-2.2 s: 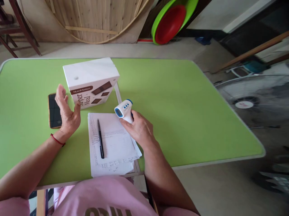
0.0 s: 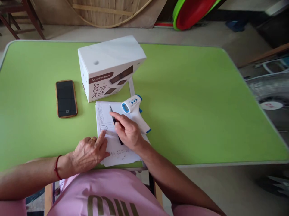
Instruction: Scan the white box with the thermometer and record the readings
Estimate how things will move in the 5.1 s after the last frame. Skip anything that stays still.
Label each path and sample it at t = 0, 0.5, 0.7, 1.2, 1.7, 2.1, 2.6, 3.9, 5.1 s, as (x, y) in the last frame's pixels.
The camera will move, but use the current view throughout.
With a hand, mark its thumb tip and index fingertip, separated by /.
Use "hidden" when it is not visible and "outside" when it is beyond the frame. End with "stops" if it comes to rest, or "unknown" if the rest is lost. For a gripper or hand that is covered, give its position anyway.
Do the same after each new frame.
black pen: (116, 124) (135, 135) (130, 135) (127, 133) stops
right hand: (116, 122)/(107, 114) (125, 125)/(115, 122) (112, 126)/(108, 124) (108, 127)/(109, 131) (108, 127)/(109, 131) (109, 126)/(110, 131) stops

